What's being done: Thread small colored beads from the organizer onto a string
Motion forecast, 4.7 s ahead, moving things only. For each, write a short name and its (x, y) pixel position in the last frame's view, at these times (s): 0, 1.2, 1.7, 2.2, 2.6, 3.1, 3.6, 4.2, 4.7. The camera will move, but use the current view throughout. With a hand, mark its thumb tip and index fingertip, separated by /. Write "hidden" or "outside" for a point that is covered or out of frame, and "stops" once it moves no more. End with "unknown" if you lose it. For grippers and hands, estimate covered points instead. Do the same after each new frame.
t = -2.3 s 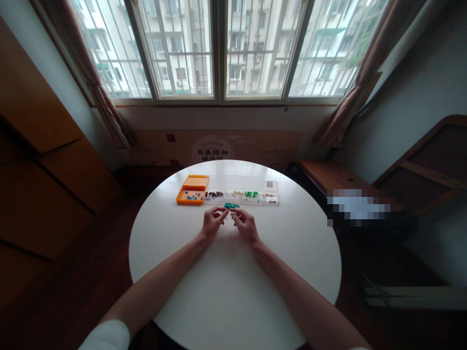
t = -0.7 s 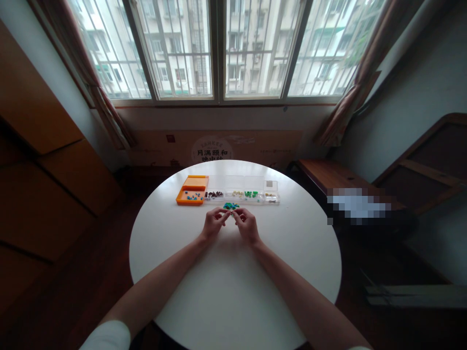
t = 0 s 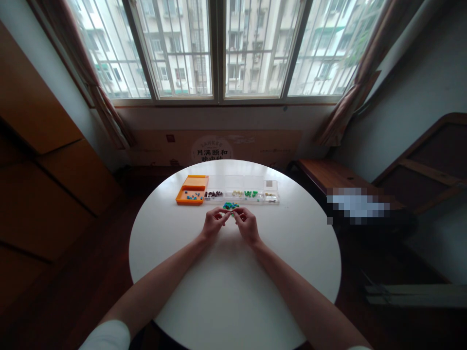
left hand: (231, 214)/(230, 214) (231, 214)/(230, 213) (226, 209)/(224, 210) (212, 197)/(211, 197) (216, 202)/(216, 202) (224, 215)/(225, 213) (225, 213)/(224, 212) (224, 211)/(222, 212) (232, 217)/(231, 218)
right hand: (234, 212)/(233, 212) (234, 211)/(234, 212) (235, 211)/(233, 211) (236, 212)/(233, 211) (239, 209)/(236, 209) (243, 213)/(241, 213) (242, 216)/(241, 217) (241, 214)/(240, 215) (237, 211)/(235, 214)

